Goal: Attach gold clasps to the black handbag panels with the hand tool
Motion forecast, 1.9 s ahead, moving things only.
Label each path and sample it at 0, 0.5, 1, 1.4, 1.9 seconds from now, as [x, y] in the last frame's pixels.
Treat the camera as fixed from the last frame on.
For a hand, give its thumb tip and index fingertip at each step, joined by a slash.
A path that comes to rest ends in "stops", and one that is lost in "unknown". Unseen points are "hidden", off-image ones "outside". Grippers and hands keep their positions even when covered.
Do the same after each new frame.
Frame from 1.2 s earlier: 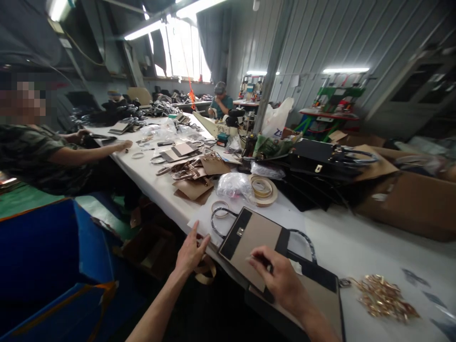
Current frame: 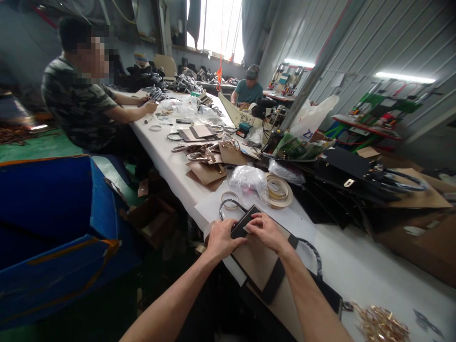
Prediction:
left hand: [246, 241]/[239, 226] [245, 241]/[238, 227] [247, 228]/[239, 229] [246, 228]/[239, 227] [245, 227]/[234, 213]
right hand: [249, 225]/[248, 229] [247, 225]/[248, 223] [250, 223]/[249, 220] [249, 223]/[248, 223] [282, 262]/[280, 246]

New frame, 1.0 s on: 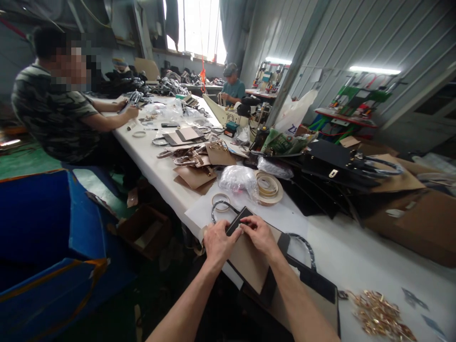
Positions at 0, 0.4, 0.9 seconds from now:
left hand: [240, 230]/[232, 232] [239, 231]/[232, 230] [238, 229]/[226, 216]
right hand: [242, 225]/[242, 222] [242, 225]/[242, 224] [276, 262]/[273, 246]

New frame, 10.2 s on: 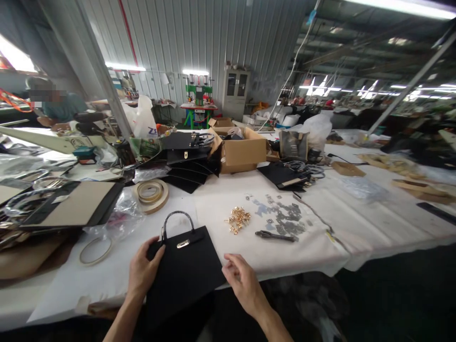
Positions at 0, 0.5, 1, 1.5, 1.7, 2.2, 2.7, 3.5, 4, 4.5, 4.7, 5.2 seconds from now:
black handbag panel with handle and beige back: [184, 271] [194, 263] stops
small gold clasp: hidden [236, 229] [228, 236] [205, 241] [204, 240] [205, 244] [203, 246] [206, 248] [207, 248] [208, 249] [208, 258] [214, 251]
left hand: [165, 245]/[160, 238] [169, 243]/[166, 236] [171, 245]/[170, 236] [206, 246]/[205, 240] [204, 245]/[205, 234] [202, 244]/[205, 239] [207, 252]/[207, 243] [206, 248]/[208, 245] [206, 249]/[208, 245] [207, 254]/[210, 248] [207, 265]/[210, 252] [209, 268]/[191, 237]
right hand: [226, 268]/[223, 256] [236, 235]/[235, 229] [228, 238]/[228, 235] [207, 241]/[208, 243] [208, 245]/[208, 243] [203, 252]/[209, 243] [205, 251]/[209, 248] [209, 252]/[209, 253] [210, 247]/[209, 248] [211, 246]/[209, 248] [211, 251]/[206, 256] [214, 254]/[215, 247]

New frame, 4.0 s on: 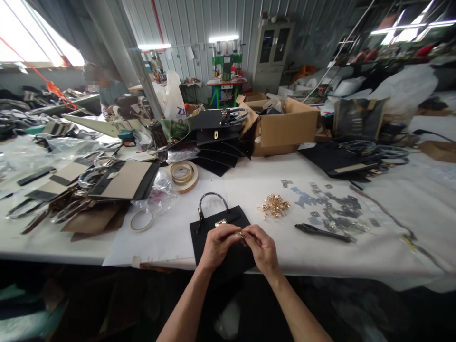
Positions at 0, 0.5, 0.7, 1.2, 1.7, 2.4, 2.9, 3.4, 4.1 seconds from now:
black handbag panel with handle and beige back: [222, 245] [222, 245] [222, 245] [222, 245] [228, 253] [227, 252] [227, 252] [227, 254] [233, 246]
small gold clasp: [241, 235] [242, 236] [242, 244] [248, 238] [226, 223] [222, 227] [222, 225] [221, 225] [223, 221]
left hand: [240, 236]/[241, 231] [242, 241]/[244, 235] [243, 253]/[245, 239] [242, 254]/[223, 220] [243, 254]/[241, 239] [242, 252]/[240, 242] [241, 253]/[240, 241] [202, 245]/[188, 230] [213, 228]/[214, 230]
right hand: [244, 234]/[242, 235] [245, 233]/[242, 234] [245, 239]/[239, 242] [249, 242]/[249, 234] [226, 221]/[227, 218] [224, 226]/[221, 226] [226, 228]/[222, 227] [225, 226]/[221, 228] [226, 224]/[221, 225]

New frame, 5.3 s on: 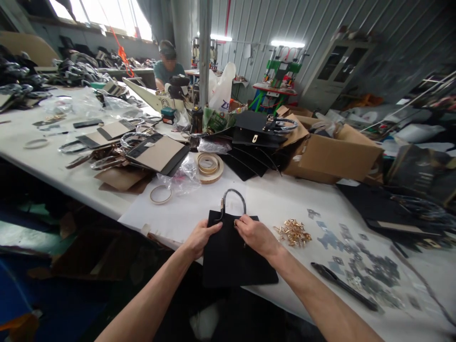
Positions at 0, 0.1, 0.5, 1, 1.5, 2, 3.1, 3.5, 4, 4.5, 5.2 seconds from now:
small silver backing plate: hidden hidden hidden hidden hidden hidden hidden hidden [348, 255] [322, 239] [235, 225]
left hand: [225, 225]/[224, 225] [225, 225]/[224, 226] [223, 223]/[224, 225] [224, 227]/[225, 226] [225, 228]/[224, 222] [204, 228]/[227, 235] [230, 231]/[232, 216] [234, 233]/[233, 218] [236, 233]/[234, 215] [241, 245]/[234, 220] [240, 240]/[233, 220]
right hand: [237, 226]/[236, 228] [238, 225]/[235, 226] [240, 225]/[235, 223] [236, 225]/[233, 228] [245, 233]/[248, 219] [215, 261]/[243, 226] [261, 248]/[254, 241] [369, 283]/[355, 272] [354, 261]/[348, 254] [327, 245]/[330, 244] [234, 225]/[236, 227]

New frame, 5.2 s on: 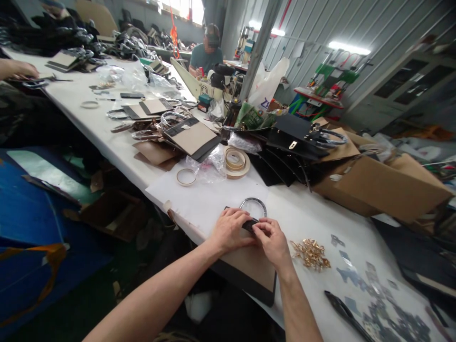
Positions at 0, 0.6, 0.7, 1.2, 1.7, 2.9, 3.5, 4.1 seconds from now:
long black hand tool: [351, 319] [351, 319] [351, 319] [351, 319] [351, 319] hidden [278, 214] [275, 215]
left hand: [256, 242]/[253, 220] [249, 228]/[254, 223] [249, 225]/[253, 226] [248, 226]/[251, 227] [247, 223]/[250, 224] [258, 242]/[257, 225] [257, 239]/[257, 223] [258, 236]/[258, 223]

